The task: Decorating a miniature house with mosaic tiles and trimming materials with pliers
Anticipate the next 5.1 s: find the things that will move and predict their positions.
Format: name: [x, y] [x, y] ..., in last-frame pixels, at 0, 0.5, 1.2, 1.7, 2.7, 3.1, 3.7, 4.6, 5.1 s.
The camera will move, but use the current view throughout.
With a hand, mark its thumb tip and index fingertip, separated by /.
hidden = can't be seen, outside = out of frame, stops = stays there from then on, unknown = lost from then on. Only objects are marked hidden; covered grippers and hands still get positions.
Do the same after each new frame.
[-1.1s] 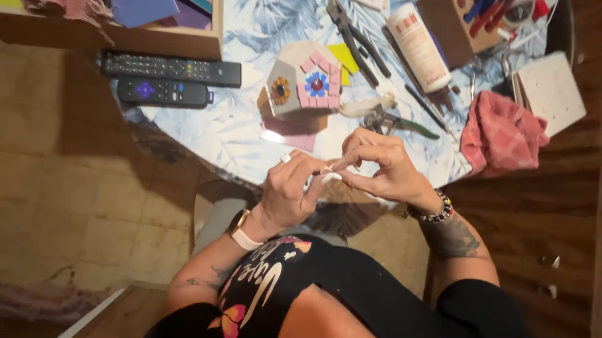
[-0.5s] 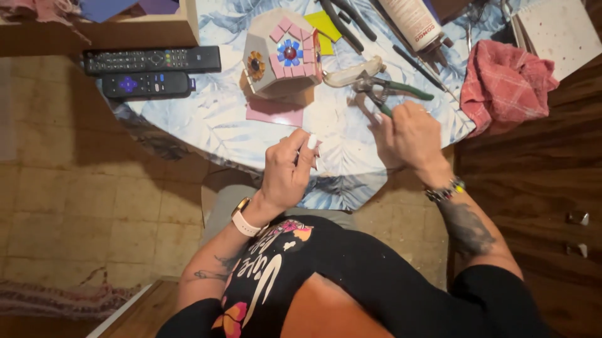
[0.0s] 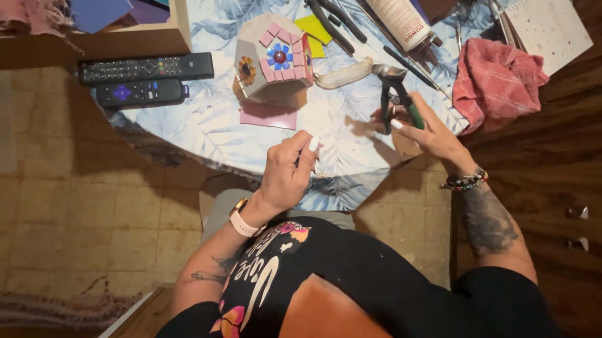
green-handled tile nippers: [396, 94] [369, 149] [367, 151] [373, 152] [390, 159] stops
small pink mosaic tile piece: [320, 148] [326, 159] [327, 162] [333, 163] [352, 168] [350, 166] [350, 166] [356, 168] [355, 168]
left hand: [312, 142]/[314, 160] [321, 151]/[321, 168] [323, 157]/[321, 172] [330, 156]/[328, 170] [349, 163]/[344, 175] [349, 160]/[346, 173] [348, 161]/[346, 173] [353, 162]/[352, 175] [353, 163]/[351, 173]
right hand: [396, 124]/[397, 106] [395, 156]/[391, 137] [397, 159]/[395, 142] [403, 162]/[400, 142] [412, 166]/[417, 154] [410, 161]/[417, 152] [410, 162]/[415, 151] [421, 176]/[415, 156] [416, 171]/[414, 156]

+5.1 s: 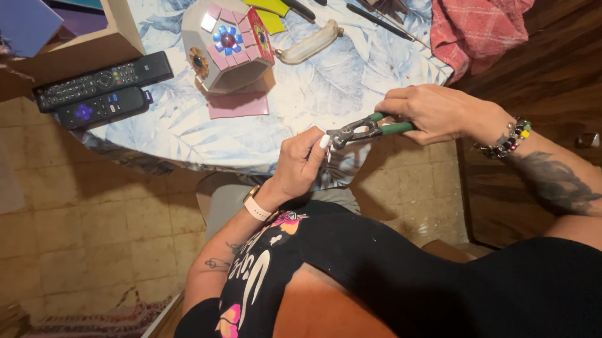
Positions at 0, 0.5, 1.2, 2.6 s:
green-handled tile nippers: [370, 129] [369, 129] [371, 130] [349, 81]
small pink mosaic tile piece: [329, 144] [329, 143] [330, 144] [272, 128]
left hand: [325, 139]/[327, 149] [324, 138]/[328, 147] [325, 138]/[327, 150] [266, 130]/[283, 126]
right hand: [397, 134]/[392, 118] [395, 134]/[391, 118] [399, 137]/[390, 120] [282, 133]/[273, 120]

